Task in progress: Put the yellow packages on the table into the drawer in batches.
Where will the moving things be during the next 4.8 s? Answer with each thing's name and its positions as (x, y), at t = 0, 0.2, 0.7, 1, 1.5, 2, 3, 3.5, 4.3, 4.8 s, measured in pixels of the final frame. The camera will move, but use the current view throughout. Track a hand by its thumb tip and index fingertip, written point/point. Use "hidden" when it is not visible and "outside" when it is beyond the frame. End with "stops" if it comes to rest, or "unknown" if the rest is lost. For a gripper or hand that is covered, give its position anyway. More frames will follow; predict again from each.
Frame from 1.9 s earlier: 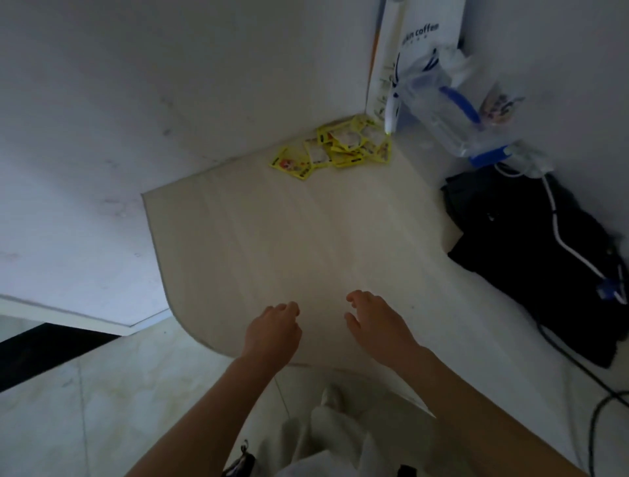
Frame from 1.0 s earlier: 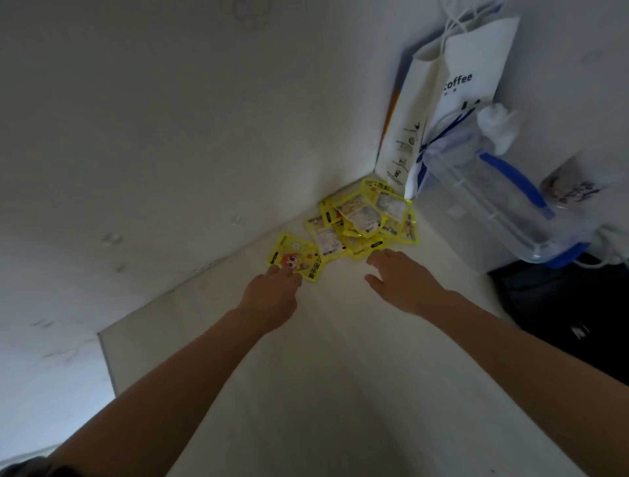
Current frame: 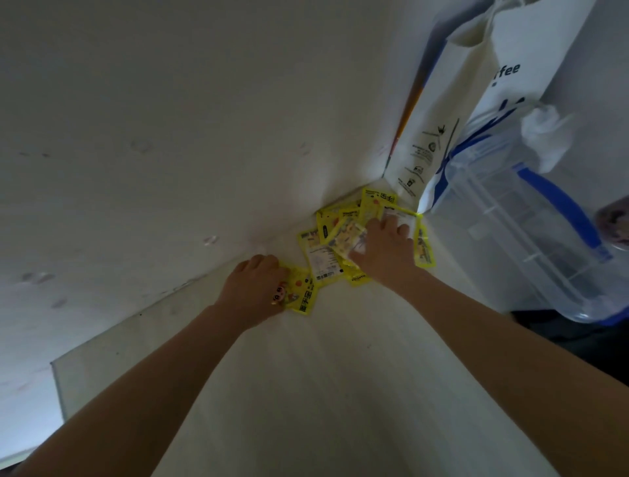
bunch of yellow snack packets: (292, 290) (288, 293) (286, 268) (317, 251) (325, 245) (308, 268) (357, 240) (357, 239) (337, 295) (340, 365)
bunch of yellow snack packets: (352, 239) (352, 253) (407, 238) (412, 231) (397, 229) (424, 246) (422, 261) (415, 243) (431, 293) (446, 346)
left hand: (288, 304)/(288, 271) (276, 307)/(266, 295) (279, 273)/(267, 276) (316, 251)/(317, 250) (327, 246)/(325, 242) (306, 264)/(306, 260) (360, 241)/(348, 236) (371, 242)/(356, 236) (343, 302)/(335, 290) (344, 375)/(334, 353)
right hand: (350, 250)/(376, 230) (353, 263)/(370, 246) (396, 239)/(409, 247) (395, 229)/(408, 232) (383, 224)/(396, 228) (407, 244)/(414, 240) (408, 257)/(408, 253) (408, 238)/(412, 241) (426, 290)/(424, 283) (446, 346)/(441, 329)

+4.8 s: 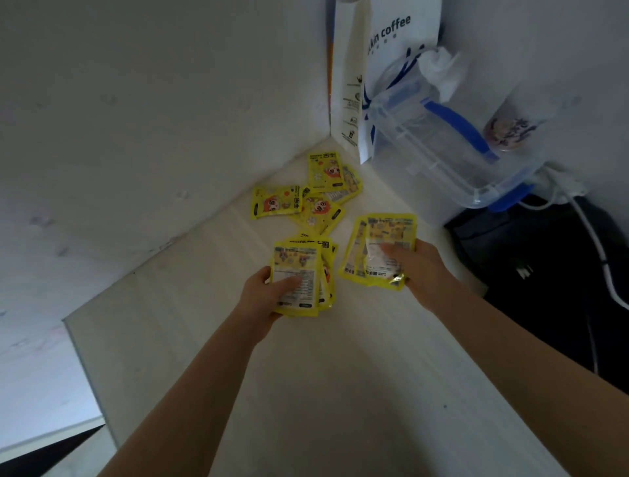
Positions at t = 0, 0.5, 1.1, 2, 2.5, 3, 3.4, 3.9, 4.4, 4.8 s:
bunch of yellow snack packets: (300, 277) (297, 344) outside outside outside outside outside outside outside outside
bunch of yellow snack packets: (382, 250) (393, 351) outside outside outside outside outside outside stops
left hand: (302, 282)/(296, 272) (295, 360)/(292, 346) outside outside outside outside outside outside outside outside
right hand: (381, 248)/(380, 240) (393, 358)/(392, 344) outside outside outside outside outside outside outside outside

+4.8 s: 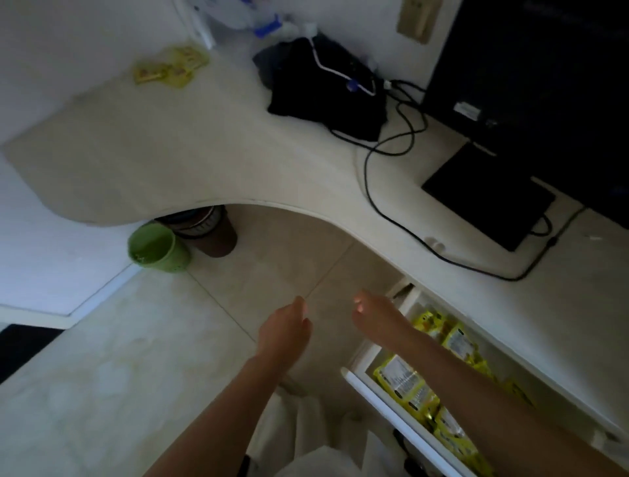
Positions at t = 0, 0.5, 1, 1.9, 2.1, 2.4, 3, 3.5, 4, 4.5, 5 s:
small bunch of yellow cartoon packets: (151, 73) (151, 73) (151, 73) (151, 73) (151, 73) (159, 77) (158, 89) (154, 84) (184, 89) (173, 87) (166, 105)
small bunch of yellow cartoon packets: (187, 57) (187, 57) (187, 57) (187, 57) (187, 57) (188, 58) (189, 66) (213, 74) (208, 84) (210, 79) (218, 96)
left hand: (307, 315)/(305, 308) (184, 243)/(186, 235) (145, 154)/(146, 149) (138, 77)/(142, 72) (142, 72)/(143, 64) (154, 69)/(147, 57) (153, 84)/(152, 70) (149, 81)/(143, 72) (175, 81)/(190, 71) (167, 86)/(163, 72) (168, 98)/(159, 102)
right hand: (358, 310)/(357, 303) (245, 232)/(251, 231) (196, 136)/(198, 134) (183, 54)/(187, 54) (183, 50)/(190, 52) (185, 49)/(196, 52) (183, 63)/(193, 45) (210, 61)/(212, 60) (205, 71)/(198, 61) (212, 70)/(205, 59) (211, 91)/(222, 88)

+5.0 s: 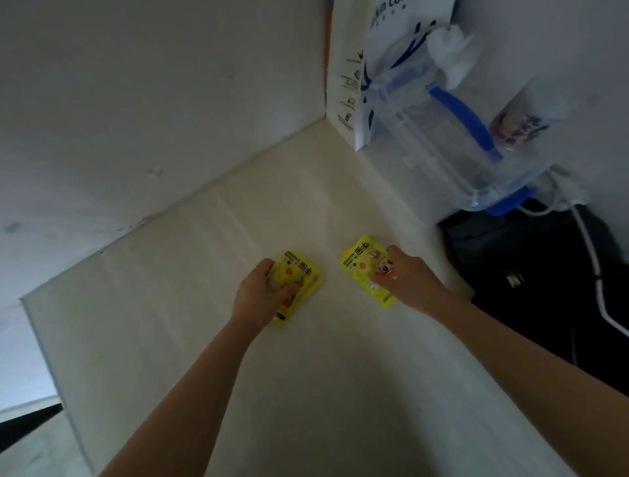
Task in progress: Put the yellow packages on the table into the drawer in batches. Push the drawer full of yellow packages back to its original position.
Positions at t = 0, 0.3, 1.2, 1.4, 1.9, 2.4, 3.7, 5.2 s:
small bunch of yellow cartoon packets: (292, 283) (311, 363) outside outside outside outside outside outside
small bunch of yellow cartoon packets: (374, 269) (390, 346) outside outside outside outside outside outside
left hand: (302, 289)/(283, 282) (317, 357)/(306, 356) outside outside outside outside outside outside
right hand: (372, 277)/(385, 264) (386, 351)/(399, 342) outside outside outside outside outside outside

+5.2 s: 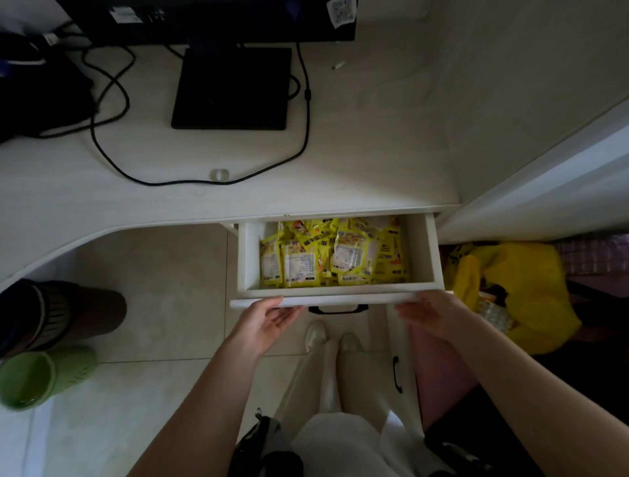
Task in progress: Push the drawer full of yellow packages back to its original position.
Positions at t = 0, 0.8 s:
white drawer with black handle: (339, 254) (335, 231)
left hand: (286, 300)/(290, 298) (288, 227)/(291, 221)
right hand: (413, 297)/(414, 298) (395, 223)/(397, 217)

